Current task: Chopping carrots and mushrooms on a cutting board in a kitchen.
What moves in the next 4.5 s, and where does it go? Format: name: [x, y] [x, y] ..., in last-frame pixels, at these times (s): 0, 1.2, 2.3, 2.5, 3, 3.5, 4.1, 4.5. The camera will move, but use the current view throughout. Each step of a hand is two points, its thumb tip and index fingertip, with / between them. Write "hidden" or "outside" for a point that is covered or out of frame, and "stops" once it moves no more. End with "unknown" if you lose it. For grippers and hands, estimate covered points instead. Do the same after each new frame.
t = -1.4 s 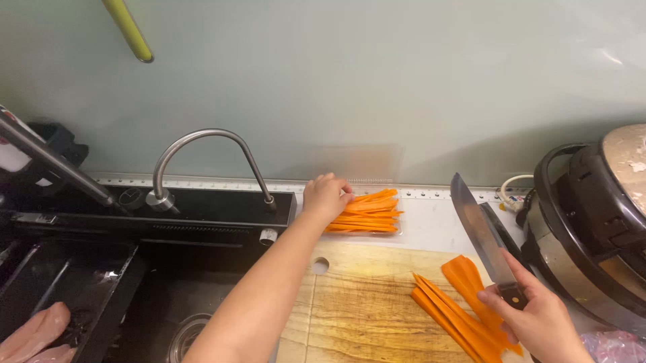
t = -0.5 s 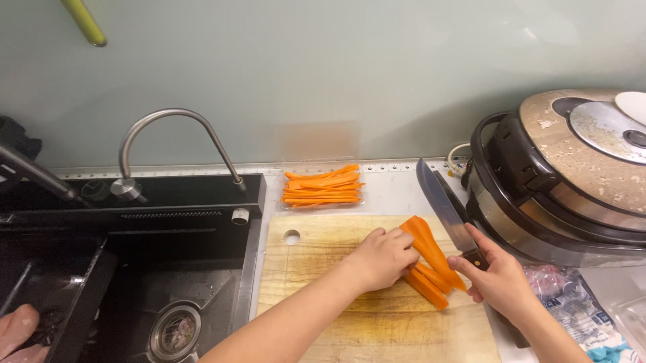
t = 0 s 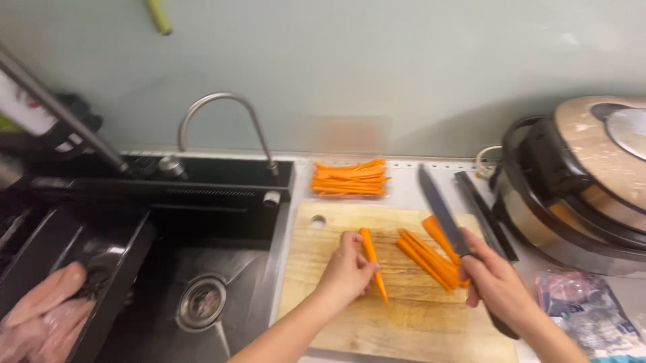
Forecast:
kitchen knife with dark handle: [455, 240] [390, 269] [418, 300] [432, 315] [461, 306] [386, 268] [420, 294] [463, 325]
narrow carrot slice: [374, 265] [376, 261] [377, 259] [376, 257] [378, 258] [377, 260] [377, 254] [374, 248]
left hand: [377, 263]/[364, 242] [369, 267]/[356, 243] [369, 266]/[356, 250] [370, 266]/[355, 251] [357, 246]/[349, 241] [350, 237]/[343, 238] stops
right hand: [465, 262]/[461, 234] [392, 285]/[386, 252] [422, 306]/[400, 276] [444, 323]/[417, 291] [482, 329]/[448, 292] [389, 279]/[380, 249] [427, 302]/[403, 272] [487, 336]/[453, 304]

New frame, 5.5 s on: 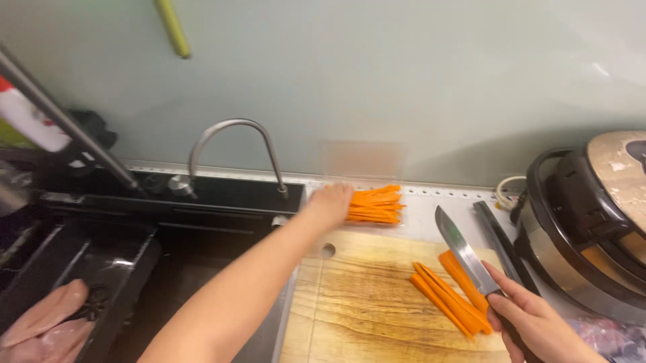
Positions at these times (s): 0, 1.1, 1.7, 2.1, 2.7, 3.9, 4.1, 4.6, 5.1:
kitchen knife with dark handle: [483, 281] [505, 301] [421, 326] [409, 321] [410, 321] [425, 326] [408, 317] stops
narrow carrot slice: [440, 306] [405, 290] [380, 311] [386, 304] stops
left hand: [343, 202]/[343, 193] [407, 270]/[399, 261] [374, 306]/[371, 290] [365, 277]/[357, 277] [369, 270]/[358, 271] stops
right hand: [491, 307]/[480, 273] [506, 315]/[503, 277] [420, 345]/[413, 294] [413, 340]/[403, 295] [419, 336]/[396, 290] [432, 345]/[411, 298] [414, 333]/[396, 291] stops

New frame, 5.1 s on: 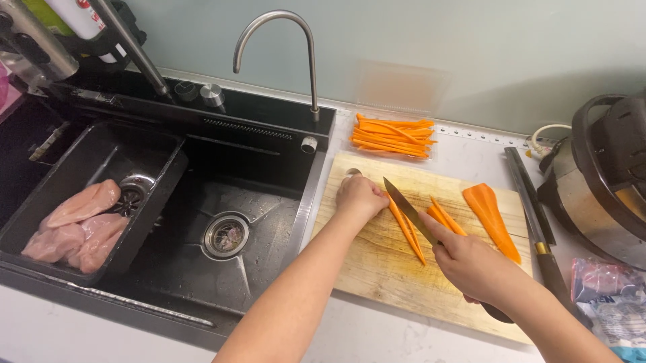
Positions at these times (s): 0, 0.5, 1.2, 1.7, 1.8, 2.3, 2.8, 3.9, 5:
kitchen knife with dark handle: [429, 236] [429, 238] [465, 276] [526, 312] [527, 276] [512, 230] [529, 227] [454, 243] [440, 247]
narrow carrot slice: [407, 230] [407, 232] [408, 225] [408, 227] [410, 231] [401, 195] hidden hidden hidden
narrow carrot slice: [439, 220] [439, 220] [439, 220] [439, 220] [439, 220] [439, 220] [439, 220] [406, 224] [405, 223]
left hand: [388, 201]/[378, 200] [389, 202]/[379, 202] [388, 201]/[380, 200] [388, 198]/[381, 199] [389, 200]/[394, 186] [377, 194]/[376, 180] [453, 190]/[452, 190] [391, 227]/[390, 192] [392, 200]/[374, 187]
right hand: [433, 245]/[422, 212] [433, 247]/[421, 212] [474, 283]/[444, 243] [547, 333]/[502, 293] [548, 303]/[513, 270] [516, 246]/[503, 218] [523, 240]/[529, 209] [449, 263]/[453, 217] [451, 257]/[429, 215]

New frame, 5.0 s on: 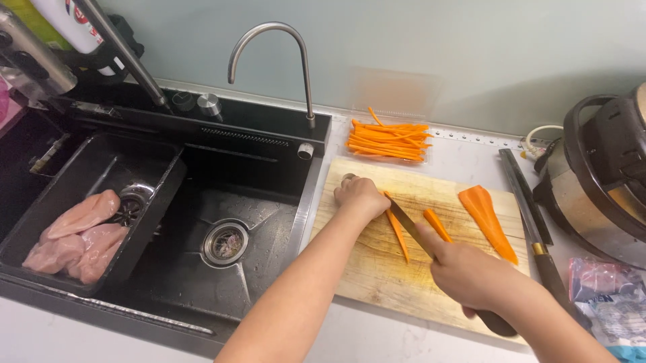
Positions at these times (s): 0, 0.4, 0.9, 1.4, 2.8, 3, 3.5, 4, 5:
kitchen knife with dark handle: [432, 251] [472, 304] [434, 246] [415, 240] [485, 258] [473, 251] [477, 239] [512, 225] [518, 205]
left hand: [386, 204]/[367, 192] [390, 202]/[368, 192] [384, 206]/[373, 204] [385, 209]/[372, 204] [377, 214]/[396, 200] [377, 214]/[398, 211] [367, 229]/[369, 208] [405, 168]/[413, 144] [442, 209]/[446, 199]
right hand: [442, 261]/[421, 219] [511, 318]/[479, 271] [428, 256]/[423, 218] [416, 250]/[410, 214] [483, 271]/[472, 234] [471, 261]/[463, 228] [473, 253]/[472, 223] [509, 235]/[510, 211] [495, 235]/[531, 187]

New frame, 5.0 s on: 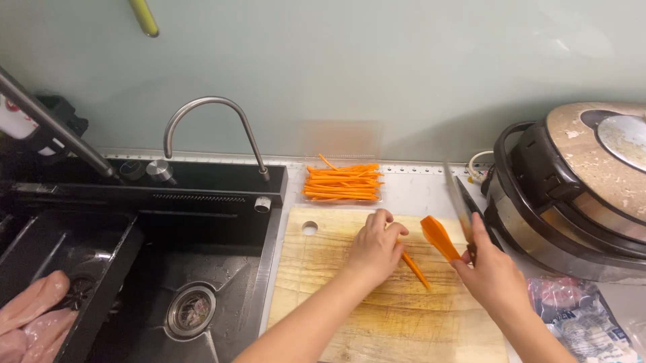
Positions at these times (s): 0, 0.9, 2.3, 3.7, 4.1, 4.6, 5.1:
kitchen knife with dark handle: [469, 234] [399, 284] [440, 335] [387, 282] [437, 332] [488, 349] [390, 284]
tapered carrot stick: [410, 262] [397, 251] stops
wide carrot slice: [443, 242] [371, 285] [367, 277] stops
left hand: [402, 246]/[405, 236] [375, 295]/[348, 255] [369, 288]/[344, 254] [375, 301]/[343, 251] [375, 299]/[343, 250] [371, 295]/[339, 248] [344, 253]/[337, 256]
right hand: [454, 265]/[478, 215] [396, 300]/[392, 262] [450, 348]/[419, 306] [389, 294]/[379, 260] [443, 342]/[416, 298] outside/[469, 330] [391, 296]/[379, 262]

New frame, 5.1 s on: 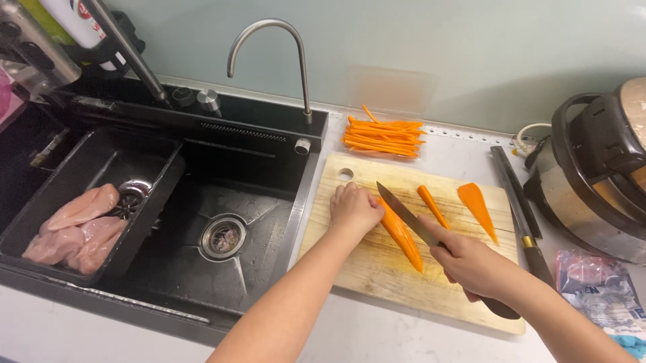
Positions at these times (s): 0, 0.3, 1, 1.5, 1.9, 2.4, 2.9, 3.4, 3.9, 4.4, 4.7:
kitchen knife with dark handle: [430, 238] [422, 234] [500, 317] [446, 251] [425, 240] [445, 259] [511, 323] [424, 241] [429, 248] [496, 311] [448, 248]
right hand: [430, 248]/[420, 217] [425, 243]/[413, 213] [513, 328]/[479, 286] [446, 264]/[432, 227] [424, 249]/[415, 217] [451, 267]/[429, 233] [532, 346]/[500, 307] [423, 249]/[414, 218] [438, 257]/[417, 224] [507, 324]/[479, 289] [447, 260]/[434, 226]

